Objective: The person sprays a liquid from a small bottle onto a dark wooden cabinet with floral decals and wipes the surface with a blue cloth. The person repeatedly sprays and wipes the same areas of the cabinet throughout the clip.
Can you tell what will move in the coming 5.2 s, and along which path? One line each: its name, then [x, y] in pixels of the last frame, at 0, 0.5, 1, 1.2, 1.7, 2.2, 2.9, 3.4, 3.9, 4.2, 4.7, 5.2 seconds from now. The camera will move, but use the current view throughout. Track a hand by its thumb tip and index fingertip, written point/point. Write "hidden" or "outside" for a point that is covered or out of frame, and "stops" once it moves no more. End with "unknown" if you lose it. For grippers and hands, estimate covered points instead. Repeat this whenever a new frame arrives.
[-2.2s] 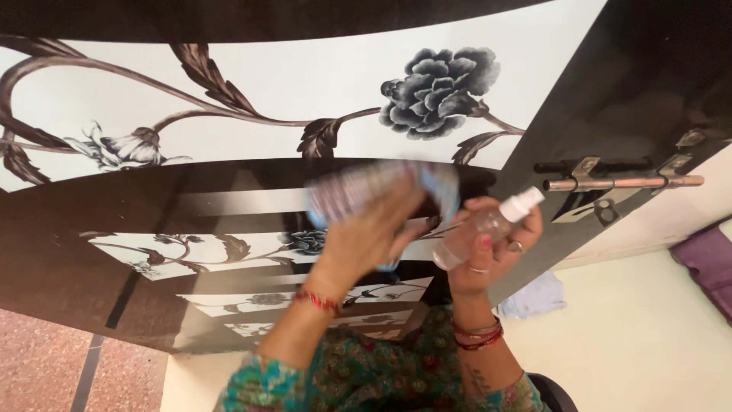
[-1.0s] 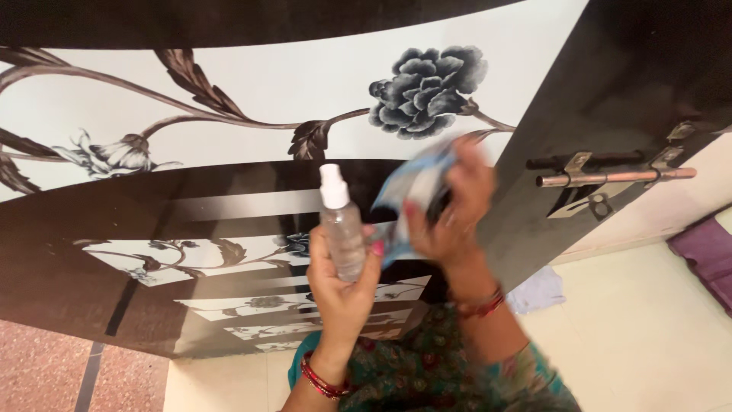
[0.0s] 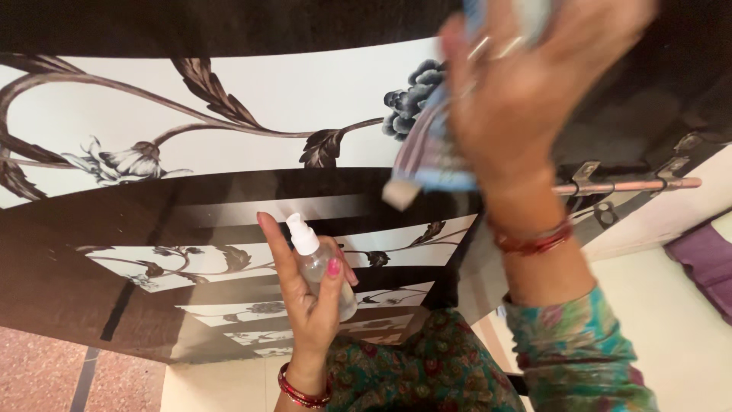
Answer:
small clear spray bottle with white nozzle: [320, 270] [317, 257] [289, 253] [288, 253] [281, 279] [263, 284] [250, 285] [276, 253] [263, 270] [209, 316] [265, 282] [299, 261]
blue checked cloth: [446, 126] [330, 138] [464, 240] [490, 207] [314, 231] [400, 81] [173, 36] [458, 229] [257, 74] [63, 193] [175, 81] [374, 270]
left hand: [340, 259]/[265, 213] [342, 244]/[291, 209] [315, 238]/[243, 209] [314, 240]/[240, 211] [301, 257]/[245, 232] [283, 264]/[217, 240] [273, 266]/[198, 246] [297, 232]/[242, 206] [285, 253]/[230, 227] [223, 293]/[139, 290] [282, 258]/[226, 243] [318, 244]/[269, 219]
right hand: [451, 69]/[485, 1] [344, 192]/[318, 158] [416, 235]/[484, 202] [425, 225]/[484, 185] [301, 251]/[279, 232] outside [203, 98]/[167, 27] [399, 226]/[470, 197] outside/[249, 21] [102, 258]/[30, 203] [245, 131]/[173, 110] [386, 278]/[358, 274]

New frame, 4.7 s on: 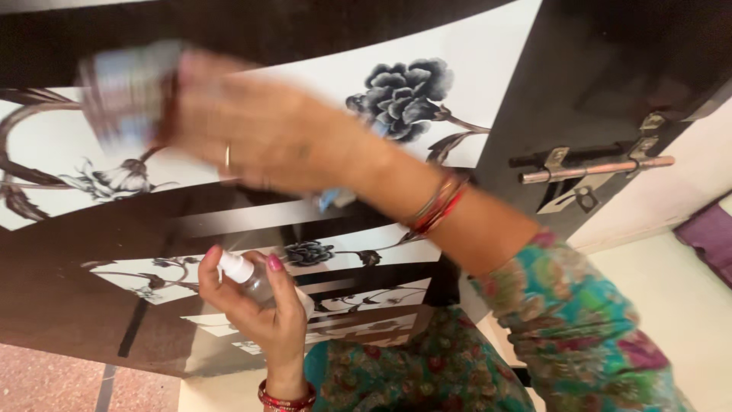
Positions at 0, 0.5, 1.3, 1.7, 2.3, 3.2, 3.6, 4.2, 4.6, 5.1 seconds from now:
small clear spray bottle with white nozzle: [258, 285] [291, 264] [292, 258] [269, 271] [213, 313] [285, 263] [286, 263] [283, 268] [261, 287] [299, 289]
blue checked cloth: [160, 103] [368, 270] [460, 211] [316, 109] [251, 266] [372, 220] [520, 134] [289, 161] [137, 180] [462, 101]
left hand: [274, 261]/[220, 250] [309, 247]/[259, 226] [309, 239]/[266, 216] [291, 257]/[246, 232] [229, 291]/[167, 283] [303, 246]/[255, 225] [304, 245]/[261, 224] [301, 250]/[257, 228] [280, 266]/[234, 257] [317, 272]/[286, 253]
right hand: [229, 144]/[160, 129] [380, 277]/[352, 275] [410, 229]/[465, 184] [256, 46]/[306, 97] [229, 289]/[191, 284] [365, 247]/[357, 231] [445, 162]/[515, 107] unknown

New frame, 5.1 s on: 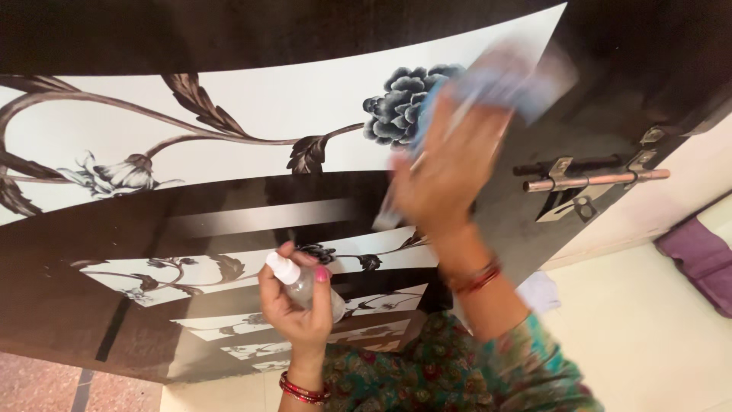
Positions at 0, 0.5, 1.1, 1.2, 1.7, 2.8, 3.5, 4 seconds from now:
small clear spray bottle with white nozzle: [302, 286] [343, 286] [469, 251] [482, 247] [460, 231] [468, 233] stops
blue checked cloth: [480, 103] [342, 216] [249, 157] [201, 129] [262, 233] [236, 140] [80, 141] [90, 176]
left hand: [321, 269]/[291, 249] [343, 281]/[334, 244] [302, 160]/[210, 104] [169, 40]/outside [286, 224]/[284, 185] [262, 46]/outside [93, 145]/[0, 100] [9, 114]/outside
right hand: [388, 147]/[438, 80] [362, 260]/[347, 237] [444, 256]/[509, 198] [449, 247]/[515, 194] [438, 227]/[506, 192] [456, 233]/[518, 206] stops

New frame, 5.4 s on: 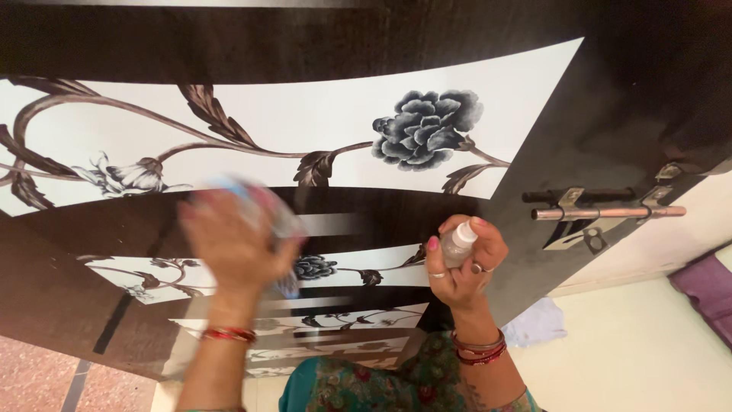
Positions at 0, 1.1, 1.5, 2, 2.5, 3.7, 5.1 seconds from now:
small clear spray bottle with white nozzle: [454, 248] [453, 256] [449, 257] [500, 240] [469, 223] [311, 242] [269, 262]
blue checked cloth: [261, 223] [72, 175] [210, 212] [484, 126] [466, 160] hidden [415, 119]
left hand: [291, 218]/[251, 175] [60, 147]/outside [254, 203]/[151, 180] [539, 247]/[486, 120] [442, 275]/[445, 213] [315, 245]/[301, 219] [297, 249]/[231, 214]
right hand: [434, 238]/[477, 223] [446, 250]/[502, 230] [442, 253]/[495, 233] [515, 260]/[551, 203] [461, 222]/[503, 182] unknown

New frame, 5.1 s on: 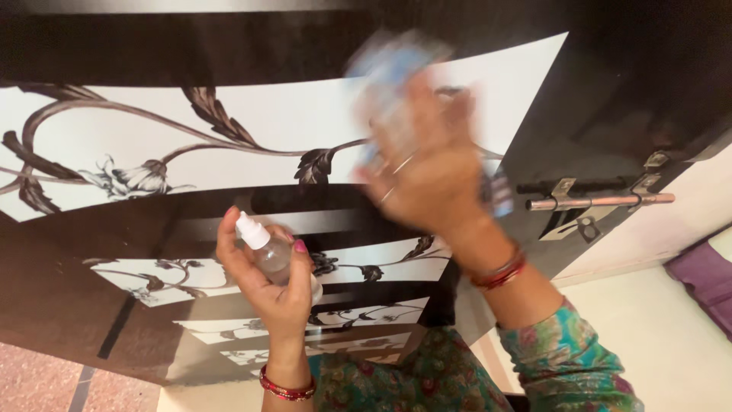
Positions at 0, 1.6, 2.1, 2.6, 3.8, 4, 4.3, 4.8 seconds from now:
small clear spray bottle with white nozzle: [274, 256] [211, 291] [180, 314] [258, 269] [291, 296] [292, 295] [286, 294] [263, 315]
blue checked cloth: [412, 114] hidden [251, 245] [521, 118] [251, 254] [355, 261] [493, 241] [174, 295]
left hand: [302, 244]/[237, 210] [240, 269]/[158, 253] [211, 292]/[112, 286] [286, 256]/[224, 228] [311, 283]/[268, 258] [315, 284]/[273, 255] [310, 284]/[266, 255] [286, 308]/[239, 281]

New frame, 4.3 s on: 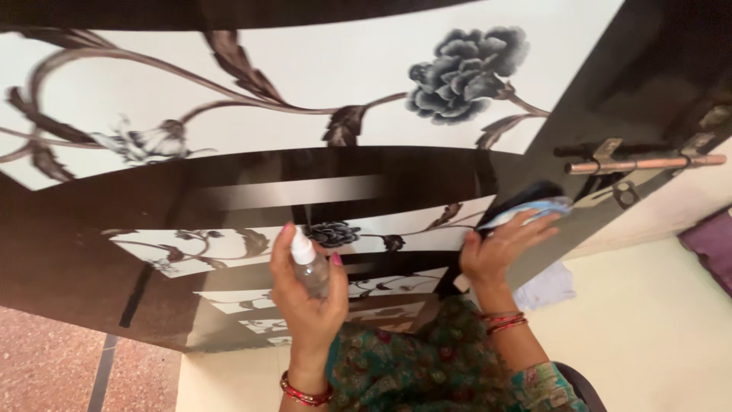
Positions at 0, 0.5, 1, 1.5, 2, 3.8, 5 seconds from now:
small clear spray bottle with white nozzle: [310, 268] [287, 289] [290, 262] [242, 311] [257, 244] [479, 206] [487, 200]
blue checked cloth: [520, 217] [191, 267] [495, 141] [285, 241] [566, 73] [170, 128] [202, 191]
left hand: [334, 258]/[290, 226] [310, 282]/[262, 253] [311, 252]/[268, 226] [271, 286]/[187, 276] [286, 227]/[240, 210] outside [259, 186]/[244, 143]
right hand: [473, 231]/[527, 216] [254, 285]/[254, 245] [443, 162]/[485, 121] [236, 282]/[171, 269] outside [443, 211]/[511, 155] [467, 206]/[531, 167]

